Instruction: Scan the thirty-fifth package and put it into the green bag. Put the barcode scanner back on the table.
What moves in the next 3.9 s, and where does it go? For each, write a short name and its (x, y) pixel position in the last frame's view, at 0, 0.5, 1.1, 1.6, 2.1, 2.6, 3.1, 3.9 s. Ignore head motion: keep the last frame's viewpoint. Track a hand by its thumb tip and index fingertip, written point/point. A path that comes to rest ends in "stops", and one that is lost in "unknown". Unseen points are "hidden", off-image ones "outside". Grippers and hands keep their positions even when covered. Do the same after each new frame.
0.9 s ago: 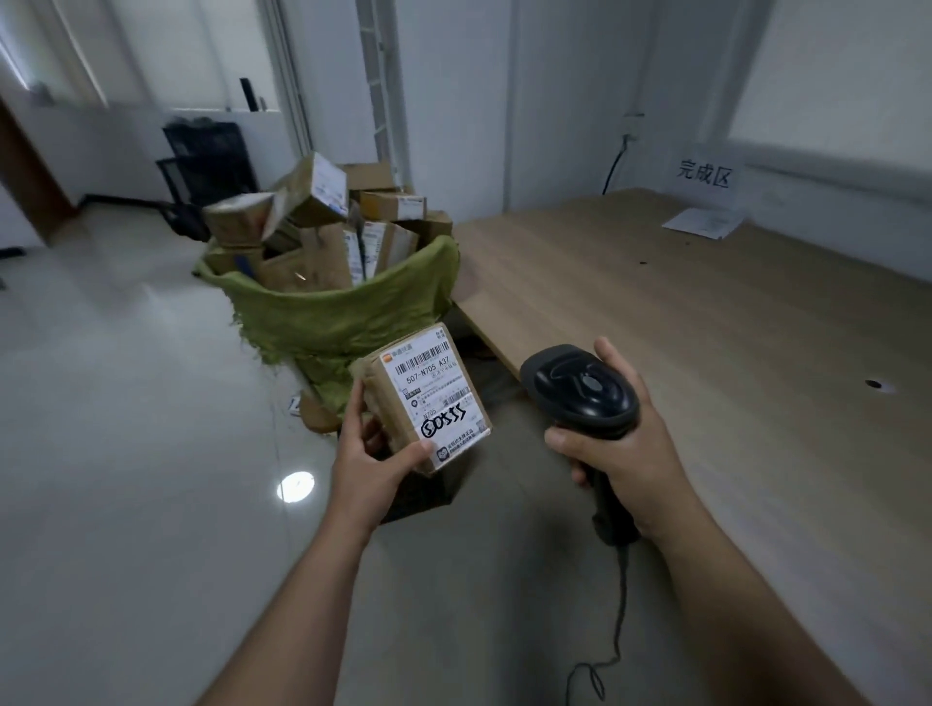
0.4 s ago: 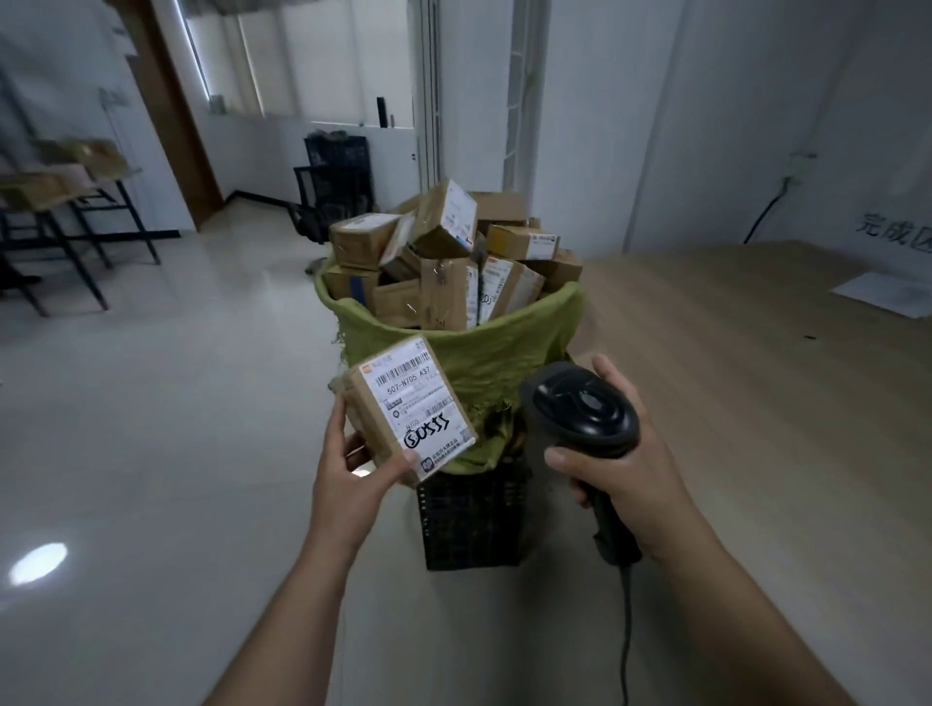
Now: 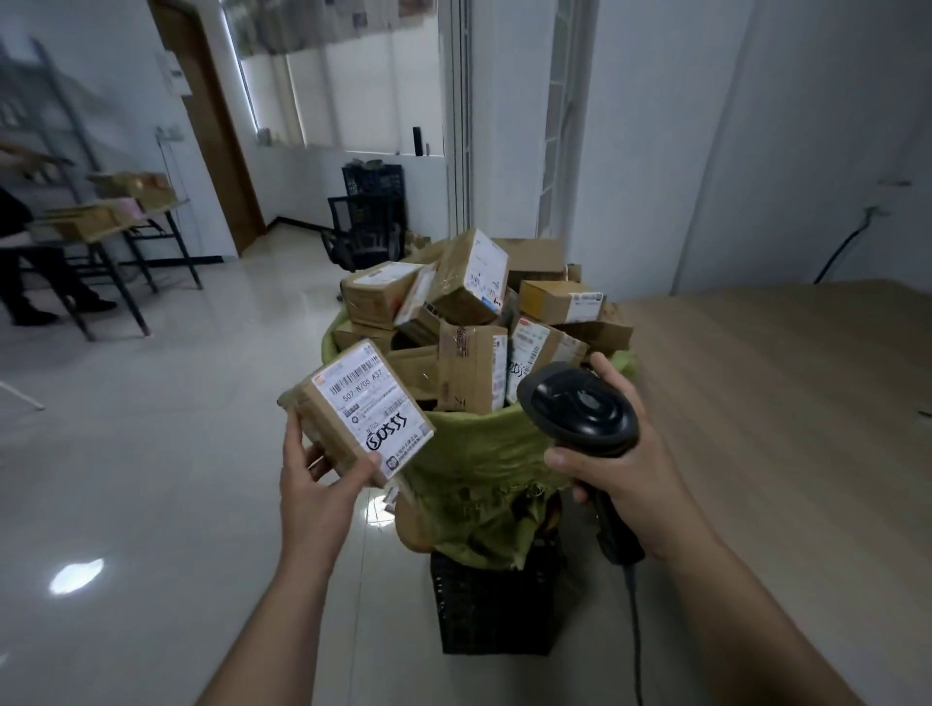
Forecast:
small cardboard box with white label and handwritten number: (358, 412) (347, 299) (381, 341) (376, 329) (376, 329) (376, 329) hidden hidden
black corded barcode scanner: (588, 435) (530, 361) (504, 332) (512, 329) (573, 321) (681, 340) (913, 432) outside
left hand: (377, 456)/(300, 402) (367, 318)/(303, 285) (396, 342)/(368, 301) (391, 304)/(368, 277) (482, 305)/(472, 276) (646, 396)/(663, 339) (875, 495)/(910, 410) outside
right hand: (543, 468)/(585, 354) (498, 385)/(534, 298) (475, 352)/(512, 273) (481, 344)/(528, 271) (528, 323)/(617, 277) (641, 327)/(762, 297) (917, 500)/outside outside

